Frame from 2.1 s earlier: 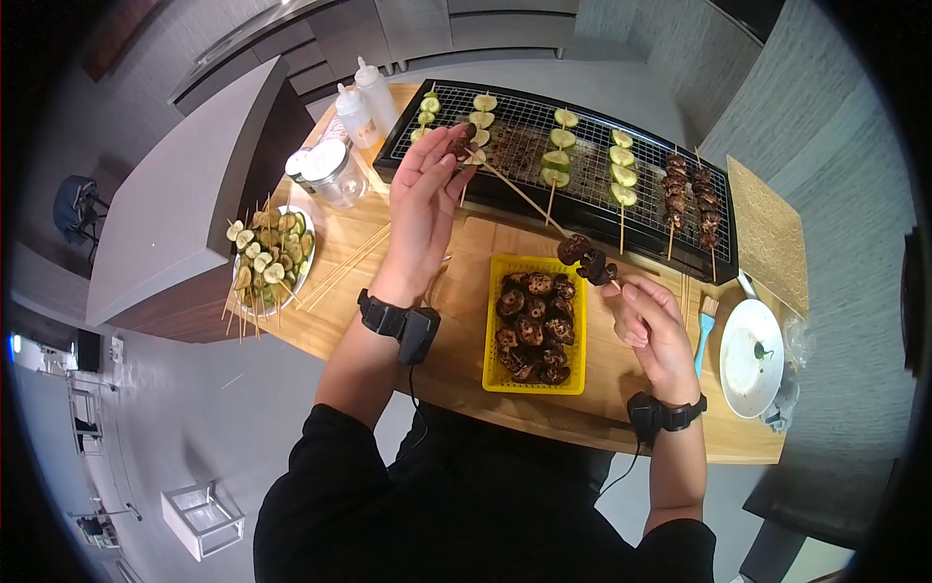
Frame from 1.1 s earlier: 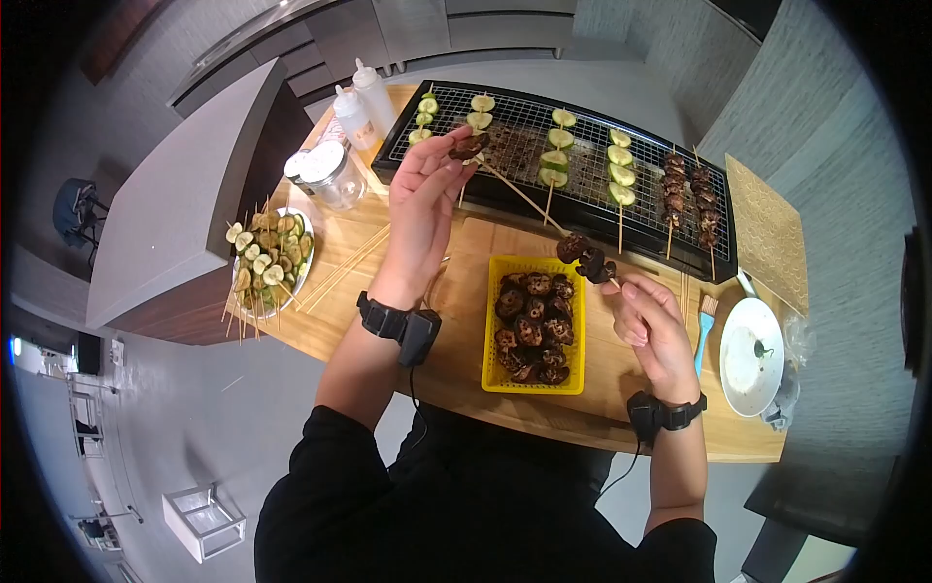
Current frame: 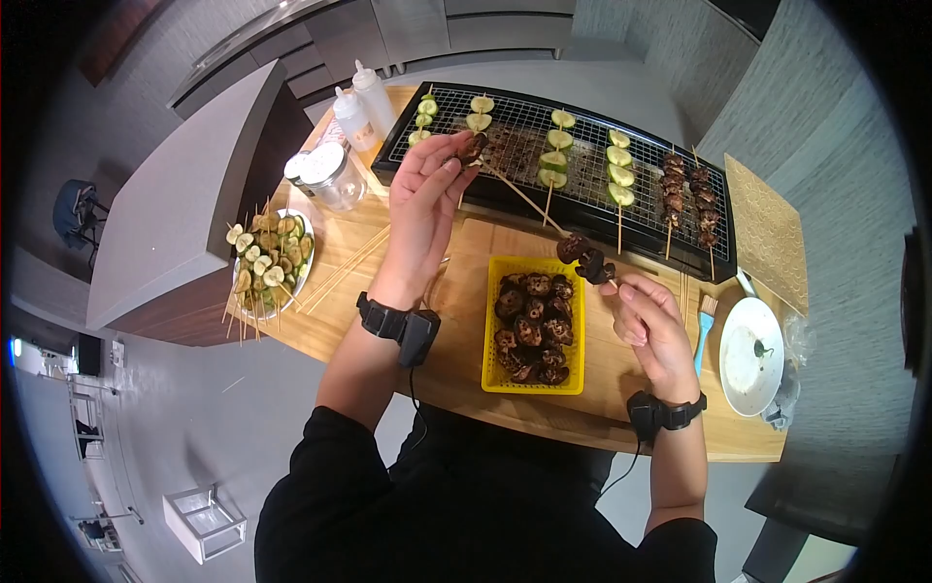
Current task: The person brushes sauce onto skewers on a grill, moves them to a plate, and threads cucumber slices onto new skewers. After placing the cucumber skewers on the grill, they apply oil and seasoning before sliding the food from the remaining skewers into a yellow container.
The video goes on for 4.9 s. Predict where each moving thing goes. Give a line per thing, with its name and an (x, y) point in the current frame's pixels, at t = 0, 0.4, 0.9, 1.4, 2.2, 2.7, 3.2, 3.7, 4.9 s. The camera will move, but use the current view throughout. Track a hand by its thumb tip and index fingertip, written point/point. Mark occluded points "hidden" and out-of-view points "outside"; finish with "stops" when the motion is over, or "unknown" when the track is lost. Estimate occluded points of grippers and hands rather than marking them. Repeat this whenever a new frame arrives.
wooden skewer with mushrooms: (553, 223) (550, 224) (546, 229) (545, 229) (549, 228) (534, 225) (533, 229) (543, 229) (532, 233)
brown mushroom: (472, 149) (473, 151) (472, 164) (515, 189) (530, 202) (547, 225) (547, 229) (552, 228) (546, 234)
left hand: (452, 162)/(452, 135) (452, 160)/(448, 137) (455, 163)/(454, 141) (500, 195)/(498, 154) (519, 218)/(517, 161) (537, 244)/(538, 184) (538, 252)/(541, 188) (538, 250)/(547, 188) (535, 240)/(559, 204)
right hand: (625, 286)/(602, 287) (622, 288)/(601, 287) (619, 294)/(602, 290) (618, 298)/(605, 289) (620, 292)/(601, 295) (619, 294)/(601, 296) (618, 293)/(602, 300) (619, 292)/(603, 298) (618, 295)/(603, 306)

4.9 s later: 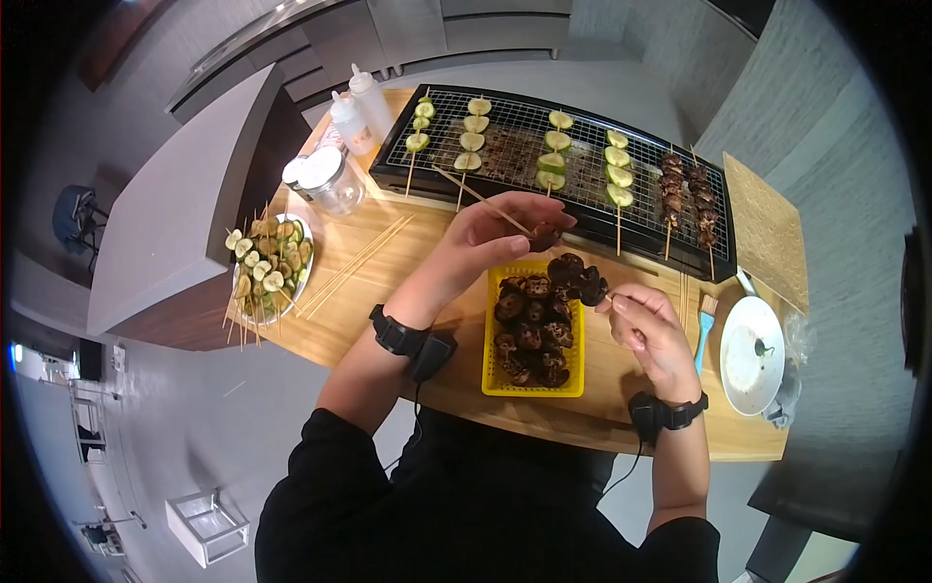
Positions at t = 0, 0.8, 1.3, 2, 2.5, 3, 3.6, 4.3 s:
wooden skewer with mushrooms: (530, 236) (531, 234) (531, 233) (538, 224) (543, 218) (574, 193) (574, 204) (578, 188)
brown mushroom: (545, 238) (544, 248) (546, 246) (550, 254) (560, 247) (587, 221) (583, 225) (590, 220)
dark brown mushroom: hidden hidden hidden hidden hidden hidden (558, 346) (514, 195)
left hand: (533, 244)/(557, 207) (534, 252)/(553, 208) (547, 274)/(558, 216) (542, 293)/(558, 222) (556, 281)/(564, 222) (553, 331)/(557, 310) (561, 358)/(565, 337) (508, 194)/(512, 171)

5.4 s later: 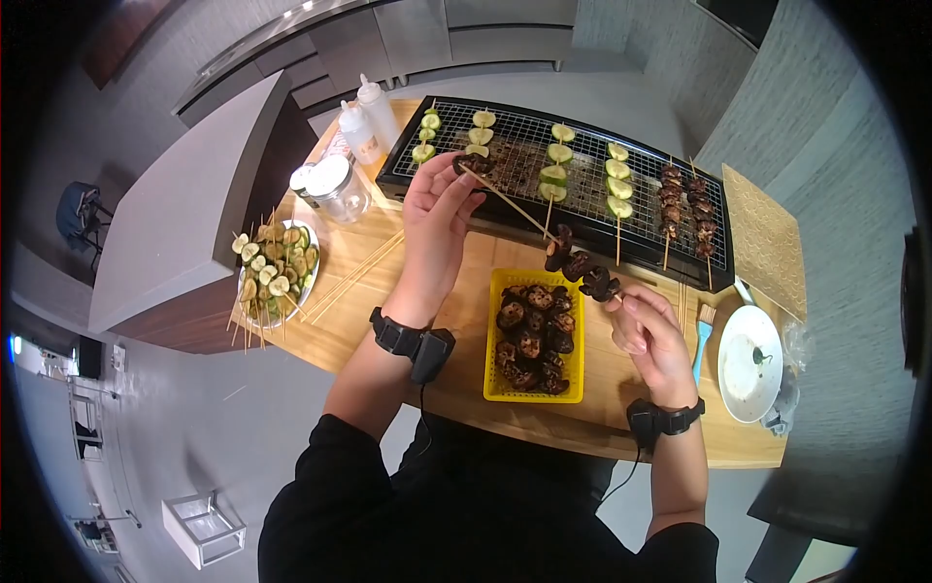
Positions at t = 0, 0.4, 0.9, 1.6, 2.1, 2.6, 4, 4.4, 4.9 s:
dark brown mushroom: (470, 166) (469, 165) (471, 166) (476, 168) (480, 167) (482, 172) (545, 227) (544, 228) (554, 227)
left hand: (463, 178)/(459, 154) (461, 178)/(457, 154) (463, 182)/(456, 155) (471, 185)/(458, 159) (471, 182)/(466, 156) (459, 174)/(460, 157) (531, 229)/(525, 177) (505, 195)/(529, 183) (532, 222)/(554, 242)

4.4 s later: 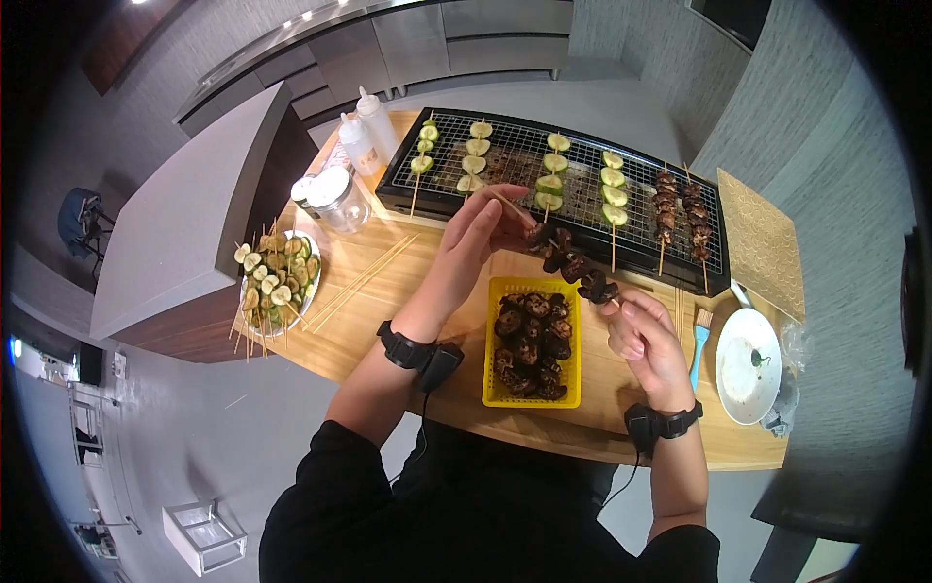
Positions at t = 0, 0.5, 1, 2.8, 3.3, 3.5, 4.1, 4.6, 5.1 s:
wooden skewer with mushrooms: (553, 246) (557, 235) (558, 228) hidden (551, 228) stops
left hand: (500, 205)/(524, 193) (527, 231)/(549, 250) (559, 314)/(562, 308) (560, 334)/(567, 317) (554, 324)/(565, 312) stops

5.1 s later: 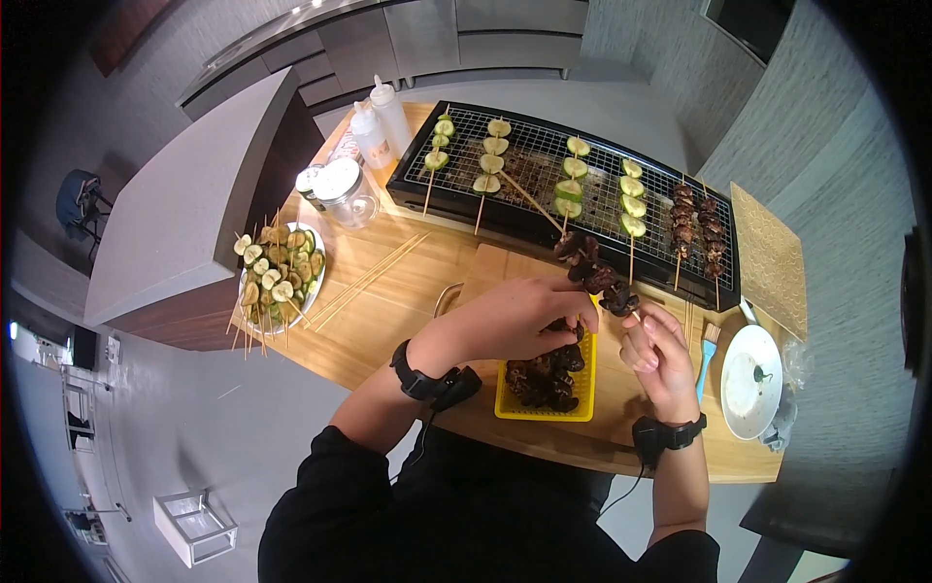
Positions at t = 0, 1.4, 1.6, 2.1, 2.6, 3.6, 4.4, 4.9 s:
wooden skewer with mushrooms: (572, 242) hidden (573, 242) (571, 243) (573, 241) (590, 224) (560, 254) (560, 255)
brown mushroom: (584, 259) hidden (583, 259) (581, 260) (583, 257) (602, 247) (578, 271) (578, 272)
dark brown mushroom: (568, 246) hidden (568, 246) (566, 247) (569, 244) (590, 232) (562, 261) (561, 262)
small brown mushroom: (564, 326) (554, 332) (554, 332) (553, 335) (556, 336) (537, 225) (477, 186) (474, 188)
left hand: (573, 340)/(586, 327) (573, 351)/(590, 339) (573, 350)/(592, 339) (575, 352)/(591, 341) (575, 354)/(591, 342) (519, 216)/(523, 207) (456, 185)/(467, 166) (450, 186)/(458, 162)

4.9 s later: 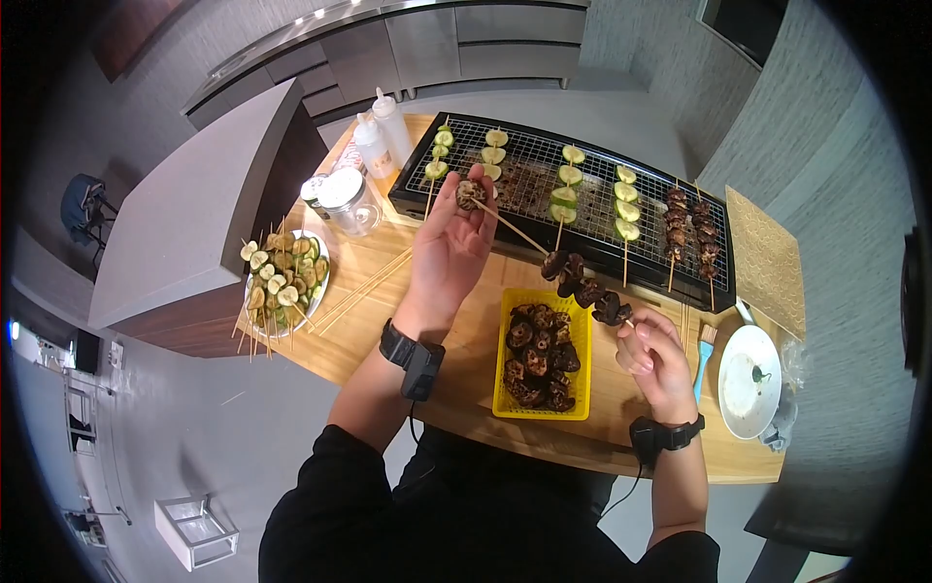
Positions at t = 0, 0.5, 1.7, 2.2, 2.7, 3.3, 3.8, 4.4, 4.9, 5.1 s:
small brown mushroom: (470, 195) (468, 195) (481, 191) (485, 186) (486, 188) (487, 186) (485, 188) (467, 181) (476, 187) (475, 192)
left hand: (448, 194)/(455, 171) (445, 192)/(452, 168) (458, 190)/(463, 167) (465, 192)/(468, 168) (470, 195)/(474, 167) (471, 195)/(476, 170) (469, 193)/(481, 170) (459, 190)/(459, 165) (467, 195)/(467, 165) (462, 191)/(468, 165)

